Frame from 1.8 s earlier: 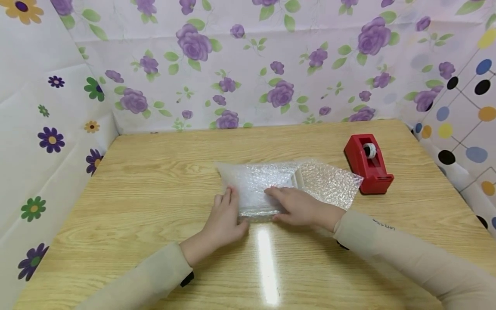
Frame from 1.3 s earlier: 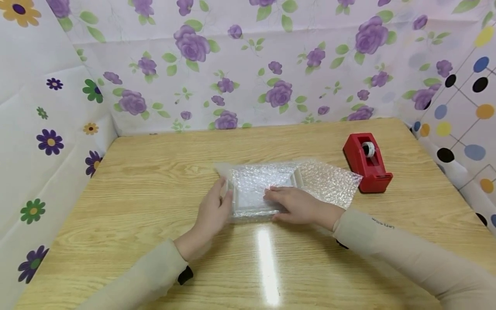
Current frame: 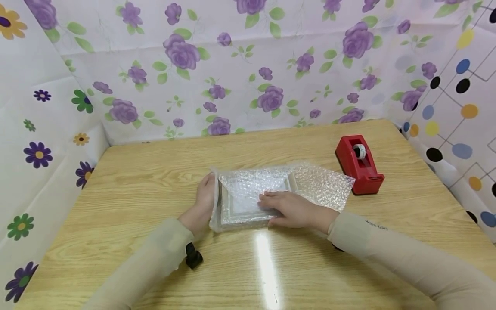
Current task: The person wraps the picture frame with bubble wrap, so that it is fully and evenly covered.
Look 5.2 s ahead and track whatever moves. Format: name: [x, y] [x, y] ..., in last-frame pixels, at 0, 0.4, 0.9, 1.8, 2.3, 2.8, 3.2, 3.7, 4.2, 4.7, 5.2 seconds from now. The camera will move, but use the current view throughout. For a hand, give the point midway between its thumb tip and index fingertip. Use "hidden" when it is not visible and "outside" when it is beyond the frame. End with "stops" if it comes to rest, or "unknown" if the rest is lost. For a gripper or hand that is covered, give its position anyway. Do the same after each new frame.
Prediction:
left hand: [212, 173] [216, 167] [225, 168] [231, 170] [230, 170] [237, 195] [237, 199] [242, 203] unknown
right hand: [260, 212] [260, 213] [259, 212] [257, 208] [258, 210] [258, 210] [254, 210] [265, 214] [308, 214] [321, 204] [307, 200]

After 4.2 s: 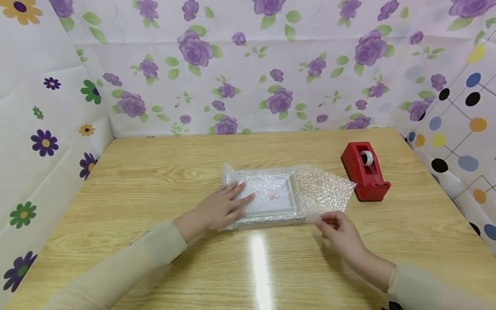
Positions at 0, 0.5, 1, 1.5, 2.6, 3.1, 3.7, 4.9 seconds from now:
clear bubble wrap sheet: [283, 195] [283, 195] [282, 195] [278, 197] [268, 200] stops
right hand: [314, 217] [326, 208] [313, 204] [307, 203] [300, 202] [290, 207] [287, 212] [289, 165]

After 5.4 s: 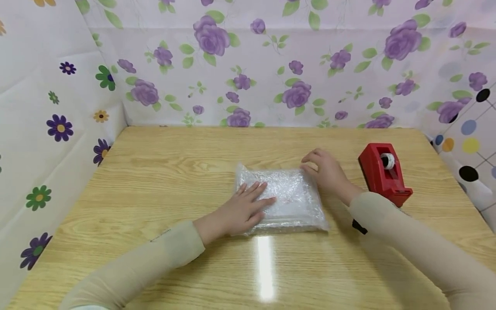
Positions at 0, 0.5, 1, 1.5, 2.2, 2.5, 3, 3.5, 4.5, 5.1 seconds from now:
right hand: [297, 166] [295, 189] [289, 198] [284, 202] [282, 205] [282, 206] [282, 206] [293, 201] [395, 171] [389, 173]

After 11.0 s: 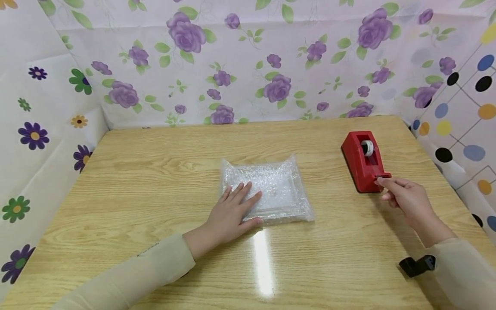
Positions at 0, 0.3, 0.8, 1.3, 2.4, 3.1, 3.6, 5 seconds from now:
strip of clear tape: [377, 177] [377, 178] [376, 178] [377, 178] [378, 180] [379, 183] [382, 188] [307, 184]
right hand: [372, 179] [372, 178] [372, 177] [372, 177] [370, 178] [370, 180] [375, 185] [303, 184]

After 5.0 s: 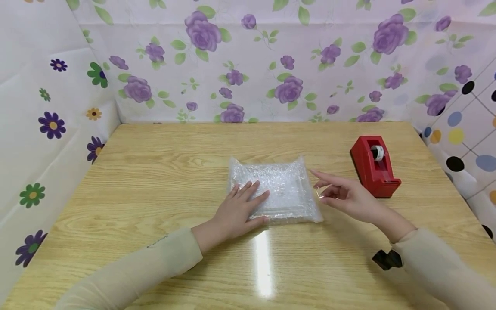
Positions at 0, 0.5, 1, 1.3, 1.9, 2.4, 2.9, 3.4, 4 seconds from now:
strip of clear tape: [316, 185] [301, 182] [289, 178] [282, 179] [270, 181] [267, 186] stops
right hand: [312, 185] [298, 181] [285, 177] [278, 178] [267, 181] [266, 185] [268, 183] [264, 188] [264, 186]

